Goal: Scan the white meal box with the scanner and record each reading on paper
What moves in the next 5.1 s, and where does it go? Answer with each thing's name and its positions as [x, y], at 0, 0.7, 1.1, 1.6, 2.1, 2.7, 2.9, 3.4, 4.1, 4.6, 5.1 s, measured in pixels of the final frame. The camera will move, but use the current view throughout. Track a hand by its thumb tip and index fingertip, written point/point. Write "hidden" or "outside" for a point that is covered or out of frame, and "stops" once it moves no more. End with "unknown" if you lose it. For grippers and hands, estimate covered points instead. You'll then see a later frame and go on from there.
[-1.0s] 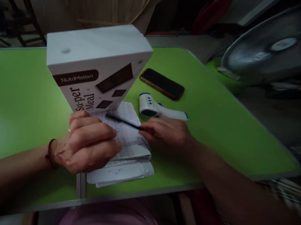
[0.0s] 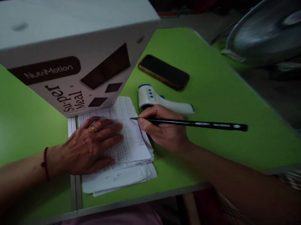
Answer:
black pen: [189, 123] [190, 123] [189, 124] [191, 123] [191, 123] [195, 121] [195, 122] [195, 119] [195, 121] [200, 122] [199, 121]
right hand: [138, 119]/[142, 124] [141, 118]/[142, 123] [141, 118]/[142, 123] [142, 118]/[144, 123] stops

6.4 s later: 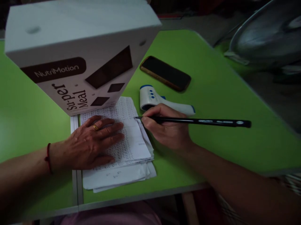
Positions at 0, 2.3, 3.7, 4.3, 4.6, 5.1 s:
white NutriMotion meal box: [85, 59] [107, 103] [108, 105] [104, 94] [72, 74] [74, 69]
white and blue handheld scanner: [161, 103] hidden hidden hidden [172, 110] [174, 114]
black pen: [193, 121] [124, 146] stops
left hand: [117, 159]/[122, 137] [91, 142]/[84, 113] [96, 151]/[86, 121] [81, 138]/[76, 110] [63, 119]/[50, 94] [65, 125]/[16, 83]

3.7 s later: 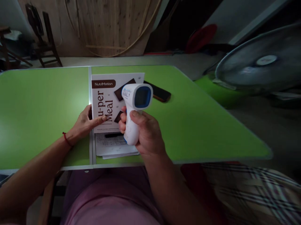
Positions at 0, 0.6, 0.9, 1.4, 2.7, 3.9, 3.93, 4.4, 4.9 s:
white NutriMotion meal box: [115, 103] [113, 97] [96, 86] [98, 84] stops
white and blue handheld scanner: [135, 109] [162, 100] [153, 108] [147, 103] stops
black pen: [115, 135] [115, 135] [115, 135] [115, 135] [150, 110] [152, 112] stops
left hand: [109, 117]/[103, 110] [102, 113]/[97, 105] [92, 106]/[84, 95] [95, 107]/[79, 87] [125, 132]/[125, 129] stops
right hand: [127, 110]/[123, 111] [147, 110]/[148, 112] [151, 115]/[151, 104] [144, 120]/[140, 116] [133, 115]/[133, 118] stops

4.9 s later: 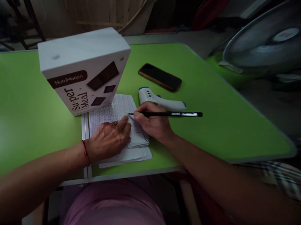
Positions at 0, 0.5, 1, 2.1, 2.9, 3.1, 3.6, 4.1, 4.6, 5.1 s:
white NutriMotion meal box: [87, 72] [87, 72] [87, 72] [87, 72] [87, 76] [87, 76] [105, 75] [112, 92] [109, 95] [107, 94]
white and blue handheld scanner: [158, 101] [158, 101] [158, 101] [158, 101] [158, 101] [158, 101] [158, 101] [157, 107] hidden [137, 120]
black pen: [166, 114] [168, 112] [169, 113] [181, 115] [127, 130] [124, 130] stops
left hand: [125, 134]/[123, 130] [126, 134]/[124, 130] [125, 134]/[124, 130] [124, 136]/[123, 130] [87, 113]/[81, 95] [84, 110]/[74, 93] [98, 117]/[85, 99] [95, 114]/[89, 104] [95, 115]/[88, 105] [96, 115]/[87, 104]
right hand: [135, 113]/[137, 116] [137, 112]/[139, 115] [138, 112]/[139, 115] [145, 109]/[143, 109] [138, 132]/[130, 125] [129, 139]/[128, 123] [132, 136]/[130, 121] unknown

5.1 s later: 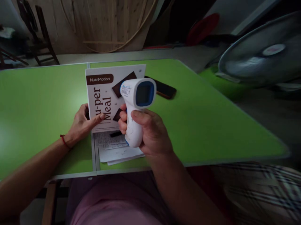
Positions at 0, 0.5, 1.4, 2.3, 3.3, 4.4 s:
white NutriMotion meal box: [114, 99] [113, 98] [88, 82] [93, 81] stops
white and blue handheld scanner: [136, 108] [136, 107] [153, 101] stops
black pen: [116, 134] [116, 134] [116, 134] [141, 105] [161, 96] [157, 99]
left hand: [106, 115]/[96, 108] [106, 116]/[95, 108] [93, 109]/[84, 98] unknown
right hand: [126, 112]/[122, 111] [127, 111]/[121, 110] [150, 110]/[148, 98] [145, 119]/[147, 121] [140, 110]/[144, 115] [139, 113]/[142, 117]

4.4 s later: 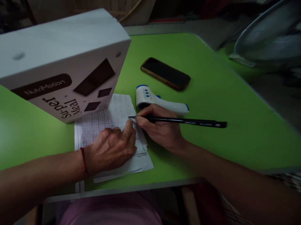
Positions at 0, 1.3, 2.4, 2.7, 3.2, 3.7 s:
black pen: [178, 121] [182, 120] [185, 119] [184, 120] stops

